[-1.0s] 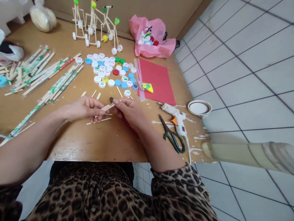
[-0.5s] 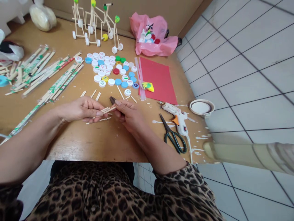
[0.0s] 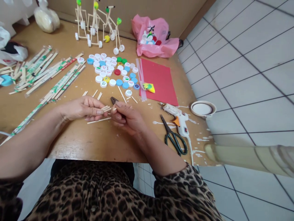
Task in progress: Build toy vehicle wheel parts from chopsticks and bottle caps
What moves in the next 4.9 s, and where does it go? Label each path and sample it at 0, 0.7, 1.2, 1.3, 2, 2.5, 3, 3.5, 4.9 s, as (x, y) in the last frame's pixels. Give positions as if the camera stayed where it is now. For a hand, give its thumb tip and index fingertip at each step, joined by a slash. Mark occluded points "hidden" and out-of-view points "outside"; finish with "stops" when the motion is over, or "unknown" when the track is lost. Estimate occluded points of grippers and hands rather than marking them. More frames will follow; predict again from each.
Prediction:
bundle of short chopstick pieces: (104, 109) (98, 98) (102, 103) (102, 104) (104, 104) (105, 105) (105, 107) (102, 103) (96, 93)
short chopstick piece: (112, 110) (113, 108) (119, 104) (118, 104) (117, 104) (116, 105) (114, 109) (111, 100) hidden
left hand: (108, 118)/(107, 118) (105, 102)/(104, 102) (108, 105)/(108, 106) (109, 106)/(108, 108) (115, 109)/(111, 110) (115, 110)/(112, 112) (113, 112)/(111, 112) (112, 106)/(107, 105) (105, 93)/(102, 94)
right hand: (112, 103)/(114, 113) (110, 104)/(112, 109) (102, 108)/(108, 95) (100, 112)/(105, 94) (97, 112)/(103, 96) (98, 113)/(103, 96) (100, 115)/(102, 99) (121, 93)/(119, 91) (127, 104)/(126, 106)

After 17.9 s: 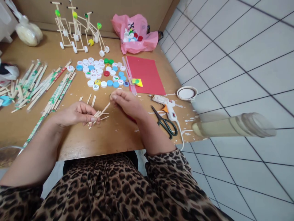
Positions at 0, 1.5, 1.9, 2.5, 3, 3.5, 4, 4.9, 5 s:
bundle of short chopstick pieces: (95, 119) (93, 101) (92, 101) (93, 102) (94, 103) (90, 99) (92, 100) stops
long chopstick piece: (104, 110) (94, 89) (93, 90) (95, 91) (96, 91) (90, 89) stops
left hand: (100, 123)/(99, 123) (103, 103)/(96, 102) (102, 103)/(95, 102) (102, 105)/(97, 103) (101, 106)/(96, 104) (101, 99)/(95, 99) (102, 100)/(95, 100) stops
right hand: (109, 95)/(112, 102) (90, 105)/(91, 97) (92, 113)/(89, 92) (94, 110)/(91, 92) (94, 111)/(90, 95) (95, 106)/(94, 109) (98, 107)/(96, 112) stops

